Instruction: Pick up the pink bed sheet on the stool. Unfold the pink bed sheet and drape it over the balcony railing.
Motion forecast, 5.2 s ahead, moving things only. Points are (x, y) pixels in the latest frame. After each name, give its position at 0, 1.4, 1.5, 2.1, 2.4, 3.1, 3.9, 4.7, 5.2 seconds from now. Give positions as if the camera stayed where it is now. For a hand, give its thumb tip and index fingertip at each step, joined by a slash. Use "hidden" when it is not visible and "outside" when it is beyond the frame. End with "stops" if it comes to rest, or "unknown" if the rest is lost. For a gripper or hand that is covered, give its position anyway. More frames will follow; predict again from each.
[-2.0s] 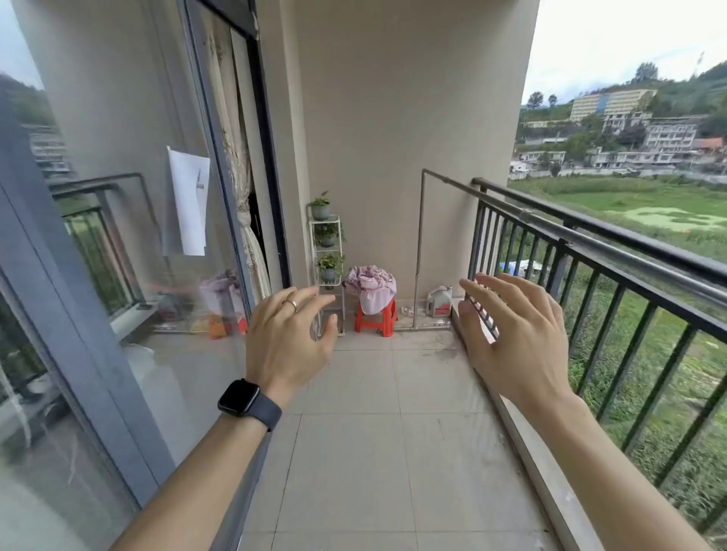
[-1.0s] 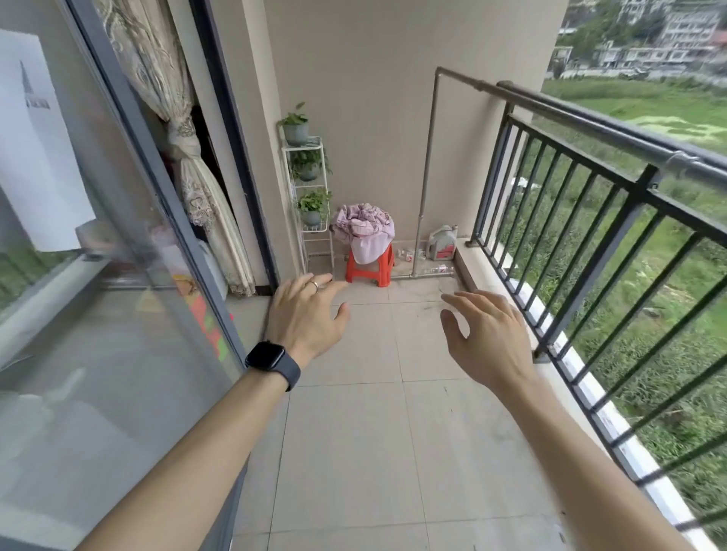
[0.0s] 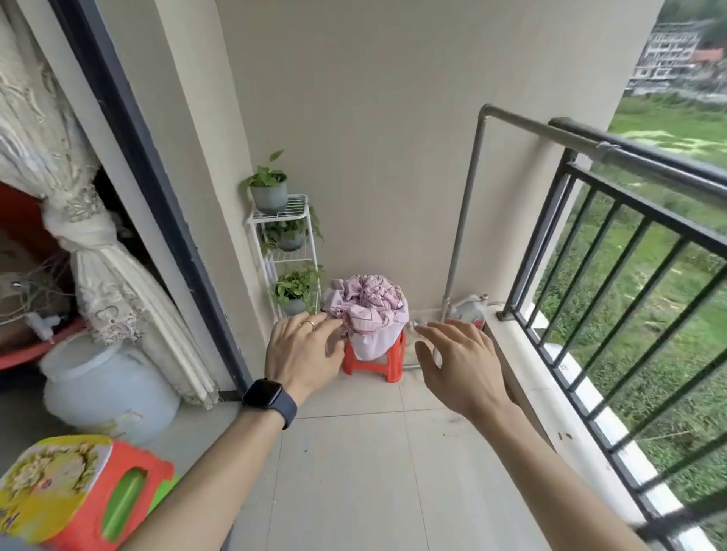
pink floral bed sheet: (369, 310) (369, 310) (369, 310) (367, 306) (371, 273) (377, 173) (424, 119) (462, 112) (503, 124)
left hand: (340, 341)/(338, 320) (358, 283)/(360, 285) (357, 285)/(359, 286) (347, 282)/(351, 278) (350, 250)/(356, 245) (375, 126)/(376, 124) (419, 44)/(415, 43) (467, 40)/(468, 31) (523, 20)/(528, 9)
right hand: (422, 348)/(420, 332) (386, 284)/(387, 287) (385, 286)/(385, 289) (382, 285)/(385, 284) (387, 249)/(391, 250) (397, 132)/(399, 131) (456, 100)/(462, 87) (550, 45)/(558, 36) (629, 58)/(646, 52)

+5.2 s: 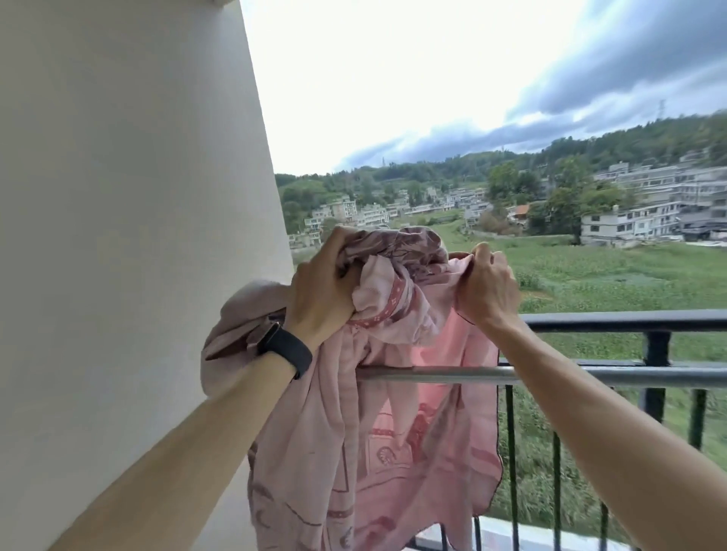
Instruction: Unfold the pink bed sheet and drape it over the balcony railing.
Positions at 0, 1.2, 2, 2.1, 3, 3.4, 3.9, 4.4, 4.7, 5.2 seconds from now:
pink floral bed sheet: (363, 386) (388, 464) (363, 466) (358, 458) (379, 494) (386, 500) (439, 505) (420, 532) (383, 509) (387, 513)
left hand: (362, 257)/(364, 243) (160, 403)/(154, 386) (177, 326)/(191, 310) (201, 310)/(202, 290) (250, 389)/(250, 374) (259, 428)/(252, 427) (243, 445)/(230, 462) (263, 374)/(259, 395) (181, 368)/(185, 377) (196, 448)/(166, 446)
right hand: (465, 268)/(478, 260) (438, 293)/(449, 294) (411, 388)/(434, 340) (413, 375)/(429, 355) (445, 417)/(463, 378) (489, 480)/(498, 483) (529, 316)/(528, 299) (402, 402)/(421, 371) (395, 381)/(395, 366) (409, 404)/(416, 393)

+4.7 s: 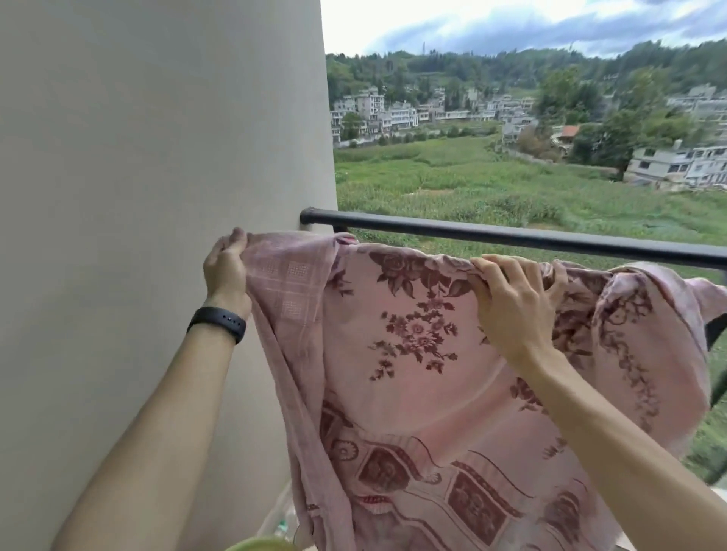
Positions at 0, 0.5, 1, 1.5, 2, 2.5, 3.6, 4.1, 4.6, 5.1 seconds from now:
pink floral bed sheet: (454, 392) (453, 396) (474, 405) (619, 463) (621, 442) (667, 444) (522, 382) (526, 390) (498, 398) (496, 402)
left hand: (243, 229)/(248, 239) (252, 313)/(221, 308) (446, 251)/(439, 246) (655, 299)/(643, 290) (550, 258)/(535, 260) (578, 304)/(573, 275) (455, 269)/(456, 253) (382, 227)/(372, 255) (324, 241)/(321, 246) (339, 244)/(339, 244)
right hand: (477, 276)/(479, 261) (495, 300)/(504, 291) (714, 343)/(718, 307) outside outside outside (569, 272)/(566, 266) (564, 276)/(575, 280) (416, 258)/(426, 255) (496, 281)/(497, 264)

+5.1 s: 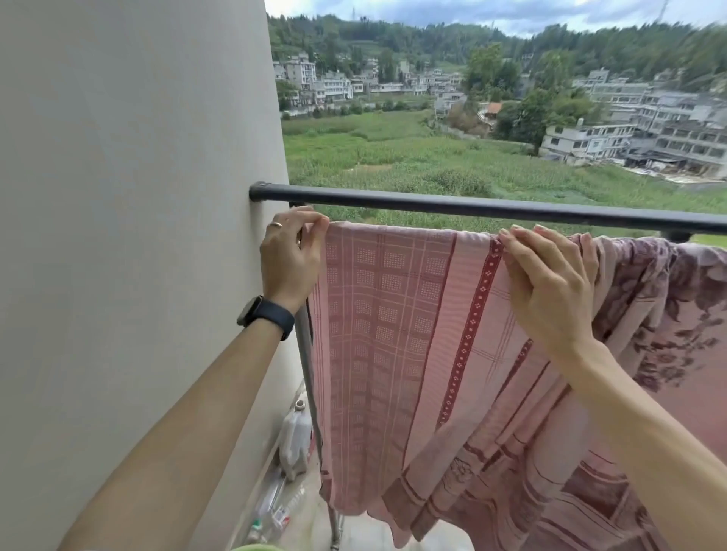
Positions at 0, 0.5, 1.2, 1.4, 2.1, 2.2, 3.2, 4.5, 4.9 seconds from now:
pink floral bed sheet: (523, 386) (522, 390) (487, 360) (485, 365) (498, 379) (495, 376) (585, 388) outside outside
left hand: (324, 221)/(323, 222) (324, 261)/(326, 268) (293, 197)/(296, 206) (265, 215)/(272, 224) (264, 226)/(261, 221) (265, 226)/(259, 222) (442, 244)/(430, 231) outside outside
right hand: (508, 255)/(506, 236) (505, 277)/(500, 275) (381, 220)/(389, 232) (397, 230)/(418, 241) (419, 237)/(431, 235) (436, 237)/(455, 228) (626, 243)/(615, 240) outside outside

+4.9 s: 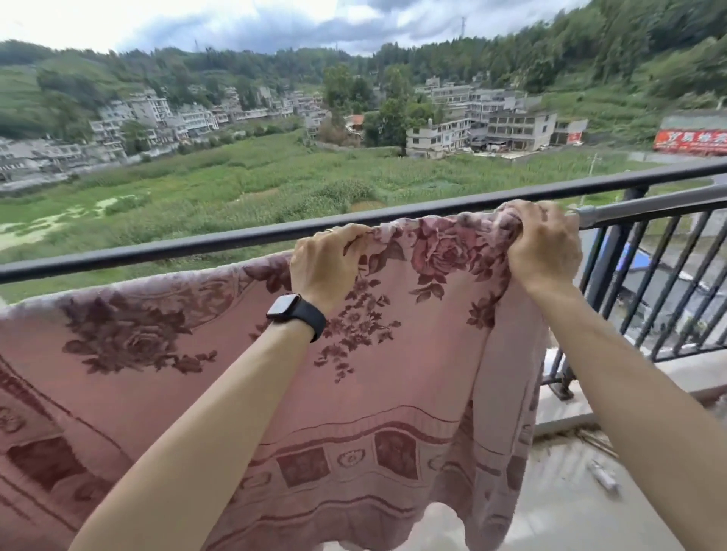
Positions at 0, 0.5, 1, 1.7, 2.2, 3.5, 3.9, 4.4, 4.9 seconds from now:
pink floral bed sheet: (307, 392) (328, 380) (258, 393) (259, 381) (221, 377) (106, 377) (142, 369) (277, 346) (338, 322)
left hand: (366, 235)/(365, 229) (235, 282)/(223, 256) (146, 300)/(154, 284) outside outside outside (43, 296)/(41, 273) (297, 253)/(295, 244) (418, 238)/(409, 220)
right hand: (533, 232)/(518, 205) (380, 277)/(382, 248) (283, 276)/(294, 261) (151, 301)/(160, 267) (131, 290)/(144, 269) (44, 303)/(64, 271) (143, 271)/(166, 255) (371, 248)/(371, 229) (485, 217)/(502, 208)

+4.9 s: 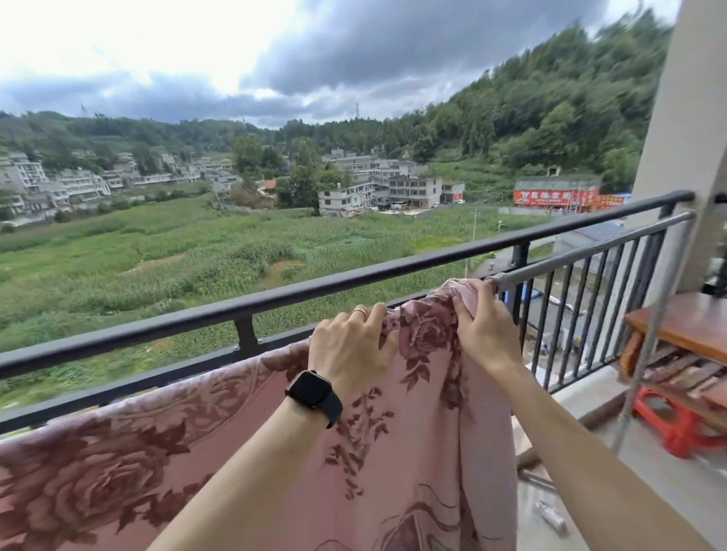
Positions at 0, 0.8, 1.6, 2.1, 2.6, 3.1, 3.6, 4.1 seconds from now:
pink floral bed sheet: (307, 449) outside (397, 540) (437, 488) (441, 458) (410, 400) (409, 383) (438, 383)
left hand: (396, 330)/(379, 308) (381, 379)/(353, 359) (554, 354)/(533, 309) (504, 330)/(470, 313) (483, 314)/(461, 290) (512, 276)/(479, 267) (508, 270)/(478, 261) (472, 279)/(433, 277)
right hand: (455, 296)/(468, 284) (571, 321)/(574, 290) (603, 306)/(595, 297) (608, 283)/(603, 266) (602, 259)/(597, 254) (574, 247)/(576, 265) (549, 268)/(548, 281) (555, 254)/(562, 263)

